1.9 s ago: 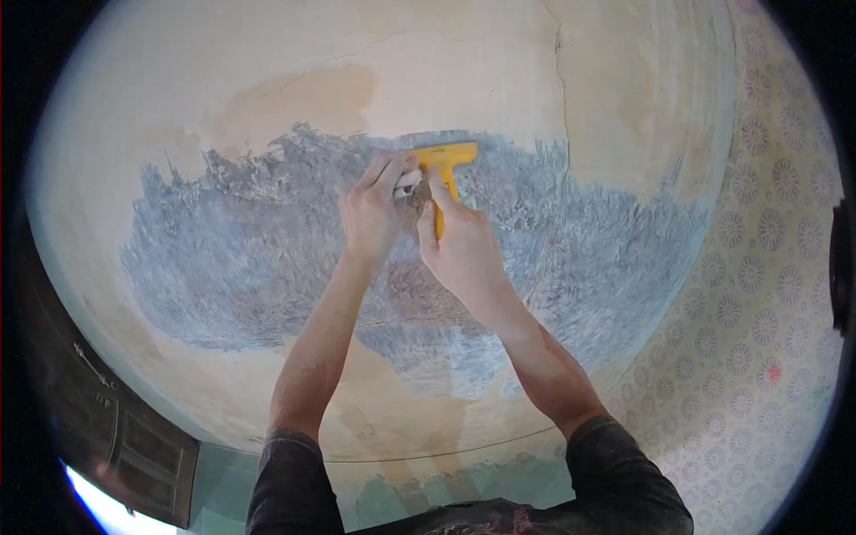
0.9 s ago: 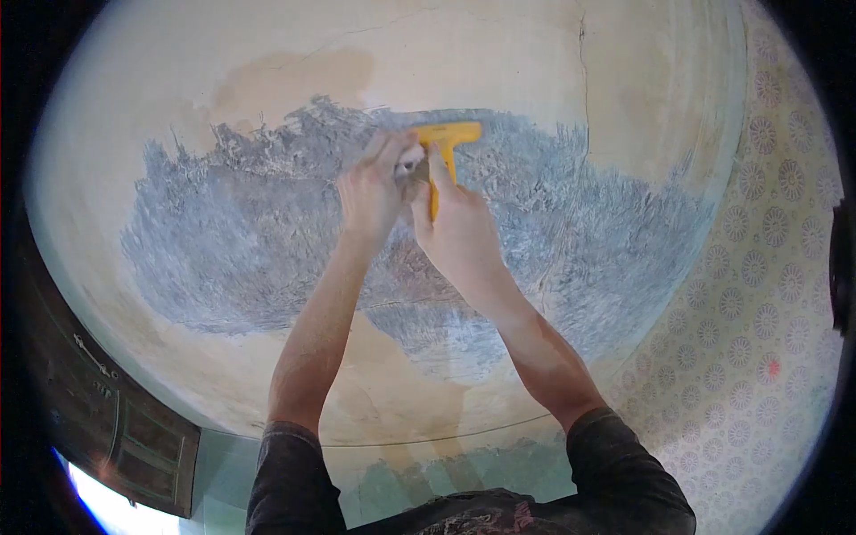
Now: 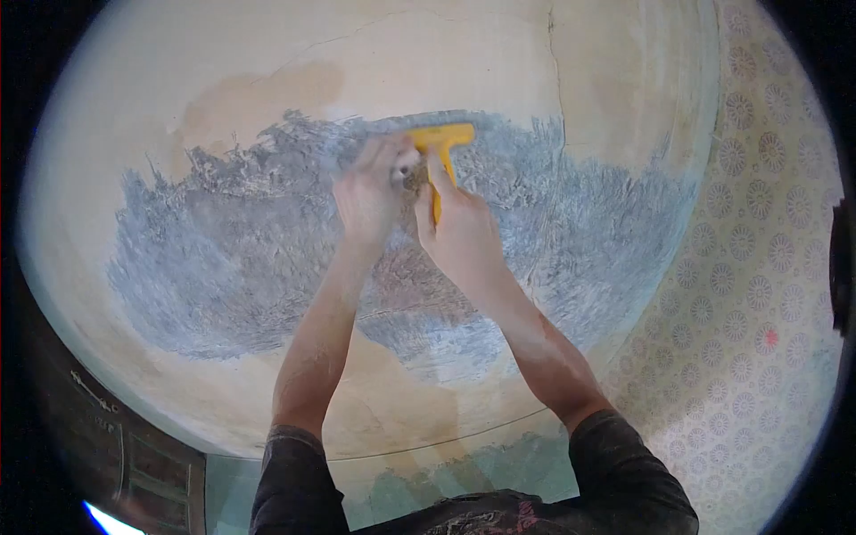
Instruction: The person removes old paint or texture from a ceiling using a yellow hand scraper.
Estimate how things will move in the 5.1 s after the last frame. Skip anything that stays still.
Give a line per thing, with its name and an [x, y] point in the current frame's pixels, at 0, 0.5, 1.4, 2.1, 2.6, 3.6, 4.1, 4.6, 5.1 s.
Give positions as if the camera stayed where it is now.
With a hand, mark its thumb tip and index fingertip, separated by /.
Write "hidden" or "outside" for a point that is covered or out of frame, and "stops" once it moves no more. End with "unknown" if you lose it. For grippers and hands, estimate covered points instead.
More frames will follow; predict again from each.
yellow hand scraper: [441, 150] [484, 129] [497, 131] [492, 120] [490, 131] [485, 113] [489, 132] [489, 134] [478, 115]
worn metal putty knife: [412, 183] [455, 160] [466, 161] [461, 150] [459, 159] [454, 141] [456, 159] [458, 162] [447, 145]
left hand: [395, 159]/[405, 139] [436, 147]/[453, 125] [452, 139]/[463, 120] [447, 127]/[459, 107] [451, 133]/[459, 115] [449, 119]/[452, 101] [445, 136]/[455, 113] [447, 138]/[455, 114] [431, 130]/[446, 104]
right hand: [426, 195]/[434, 151] [471, 172]/[479, 133] [479, 171]/[489, 127] [477, 167]/[486, 123] [469, 172]/[480, 129] [470, 160]/[476, 116] [471, 175]/[477, 132] [475, 180]/[478, 137] [462, 162]/[467, 119]

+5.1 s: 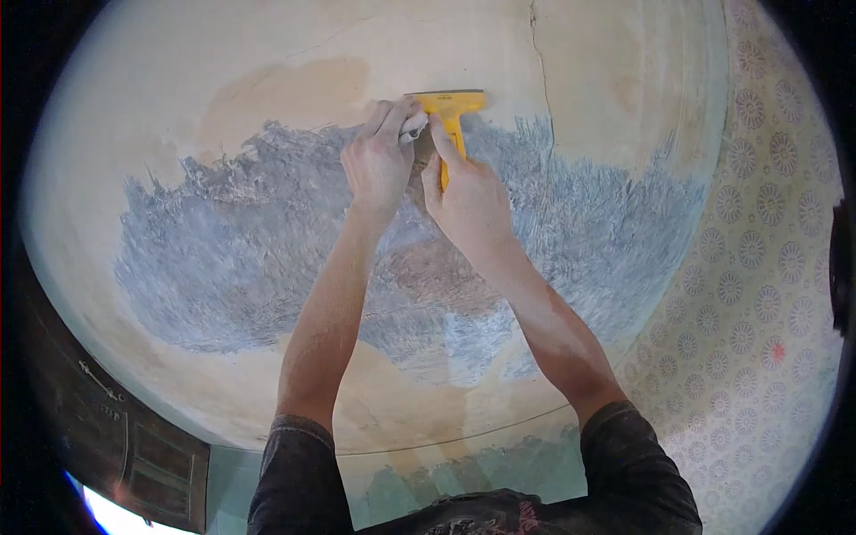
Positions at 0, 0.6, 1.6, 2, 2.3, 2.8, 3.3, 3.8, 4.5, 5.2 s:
yellow hand scraper: [449, 118] [447, 116] [447, 135] [442, 122] [444, 121] [493, 327] [496, 419] [527, 414] [557, 396] [580, 411]
worn metal putty knife: [420, 150] [418, 142] [417, 161] [412, 149] [411, 146] [414, 348] [453, 469] [354, 131] [427, 161] [274, 220]
left hand: [405, 135]/[417, 107] [407, 126]/[413, 104] [399, 136]/[408, 115] [394, 135]/[404, 113] [398, 133]/[408, 110] [422, 339]/[419, 334] [443, 453]/[456, 458] [358, 130]/[362, 121] [437, 180]/[457, 168] [269, 222]/[268, 216]
right hand: [432, 167]/[438, 123] [428, 166]/[445, 119] [428, 182]/[438, 134] [424, 168]/[438, 121] [427, 169]/[437, 120] [495, 351]/[503, 329] [507, 438]/[497, 448] [535, 432]/[526, 443] [561, 412]/[553, 422] [584, 420]/[577, 433]

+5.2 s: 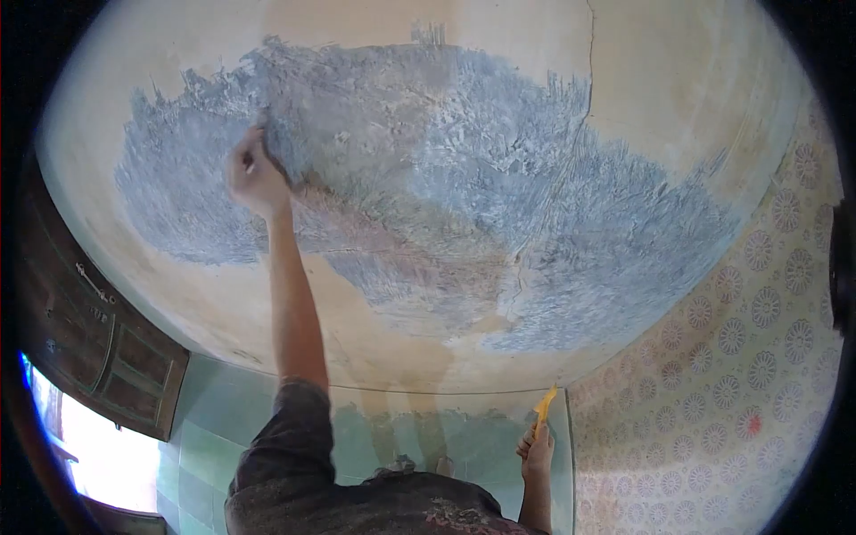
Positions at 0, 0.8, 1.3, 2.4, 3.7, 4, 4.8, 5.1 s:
yellow hand scraper: [543, 409] [535, 411] [468, 357] [450, 76] [464, 58] [477, 59] [498, 64] [497, 56]
worn metal putty knife: [263, 138] [350, 352] [384, 396] [416, 135] [430, 118] [445, 114] [467, 118] [465, 111]
left hand: [257, 139]/[258, 133] [351, 343]/[349, 355] [384, 378]/[387, 383] [413, 128]/[427, 71] [421, 121]/[445, 68] [430, 116]/[458, 70] [449, 115]/[480, 75] [448, 113]/[477, 67]
right hand: [544, 420]/[533, 431] [537, 425]/[526, 435] [471, 384]/[474, 365] [429, 124]/[439, 75] [444, 107]/[450, 64] [455, 105]/[467, 59] [479, 109]/[487, 62] [477, 104]/[485, 56]

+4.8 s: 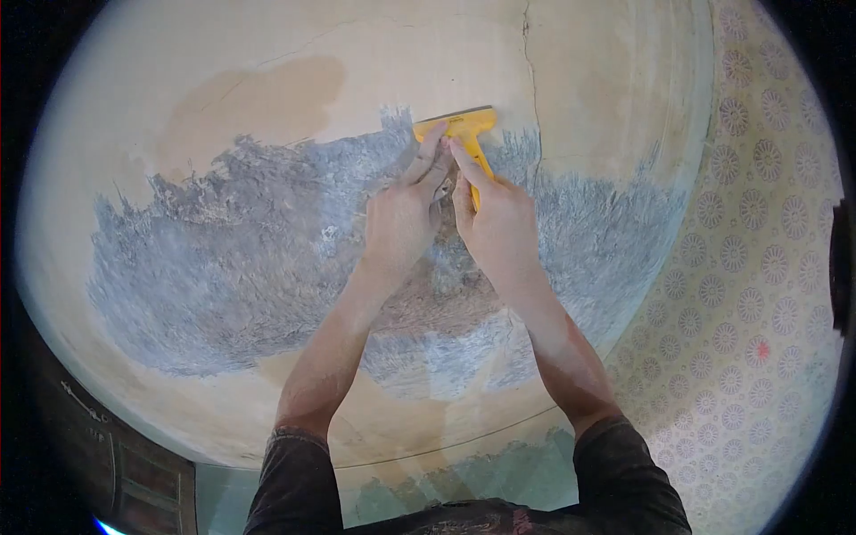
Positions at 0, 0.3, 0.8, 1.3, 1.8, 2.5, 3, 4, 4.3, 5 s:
left hand: [429, 193]/[450, 151] [426, 191]/[445, 143] [430, 192]/[446, 145] [426, 197]/[445, 154] [434, 197]/[454, 153] [439, 193]/[453, 155] [440, 192]/[456, 146] [440, 196]/[457, 154] [433, 188]/[451, 146] [444, 181]/[462, 140]

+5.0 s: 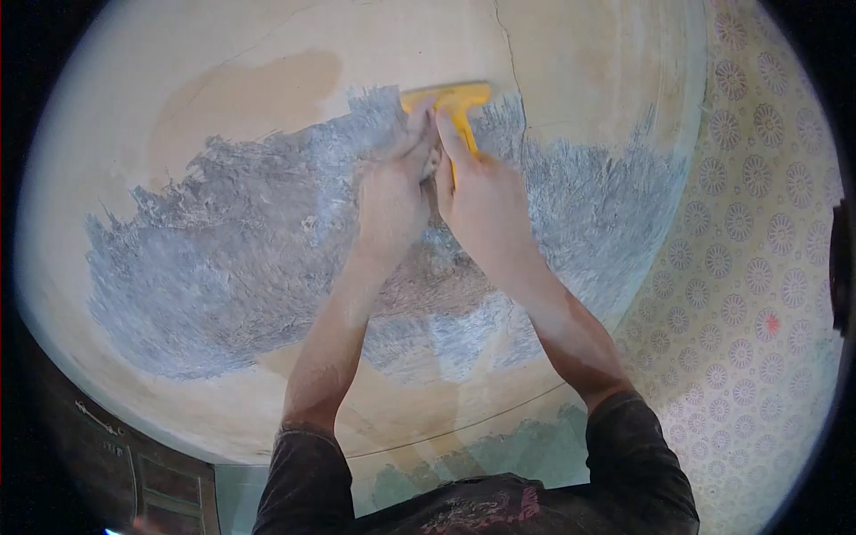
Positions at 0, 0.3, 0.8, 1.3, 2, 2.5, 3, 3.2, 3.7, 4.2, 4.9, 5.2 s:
yellow hand scraper: [455, 111] [461, 127] [455, 107] [458, 108] [459, 128] [456, 111] [469, 115] [466, 116] [467, 124] [463, 117] [457, 97] [464, 110]
worn metal putty knife: [429, 167] [440, 179] [437, 161] [435, 161] [439, 182] [435, 163] [449, 169] [446, 169] [449, 179] [442, 169] [440, 149] [449, 165]
left hand: [420, 158]/[435, 114] [432, 173]/[443, 132] [423, 163]/[438, 117] [426, 163]/[443, 118] [429, 181]/[446, 138] [423, 161]/[436, 121] [435, 171]/[456, 125] [435, 176]/[450, 131] [434, 169]/[452, 129] [428, 160]/[444, 120] [428, 158]/[437, 119] [439, 166]/[459, 121]
right hand: [445, 160]/[445, 116] [451, 175]/[453, 129] [447, 153]/[447, 111] [454, 157]/[452, 116] [453, 179]/[453, 137] [449, 161]/[443, 115] [464, 158]/[461, 112] [458, 160]/[457, 116] [462, 167]/[457, 127] [457, 163]/[449, 122] [454, 145]/[446, 100] [462, 156]/[459, 115]

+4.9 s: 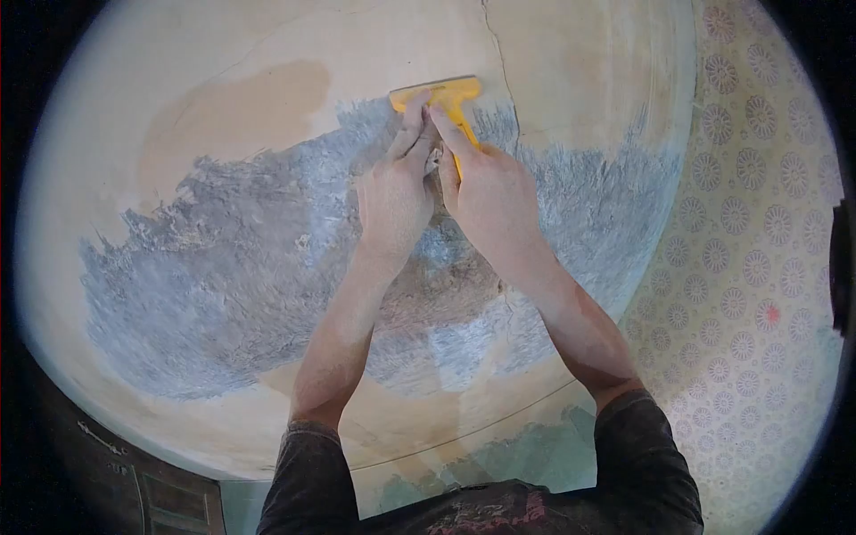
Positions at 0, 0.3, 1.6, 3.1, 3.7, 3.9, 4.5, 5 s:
yellow hand scraper: [449, 107] [457, 120] [467, 118] [461, 114] [494, 277] [523, 412] [502, 435] [519, 430]
worn metal putty knife: [433, 162] [444, 177] [450, 172] [444, 164] [465, 315] [454, 456] [505, 473] [495, 458]
left hand: [422, 171]/[429, 131] [433, 179]/[452, 132] [434, 174]/[453, 134] [427, 168]/[445, 136] [462, 314]/[476, 290] [469, 417]/[474, 412] [499, 454]/[501, 459] [504, 447]/[502, 453]
right hand: [448, 157]/[438, 111] [456, 168]/[452, 126] [473, 165]/[461, 121] [463, 159]/[453, 117] [493, 317]/[488, 284] [534, 420]/[530, 435] [508, 447]/[515, 453] [513, 460]/[521, 460]

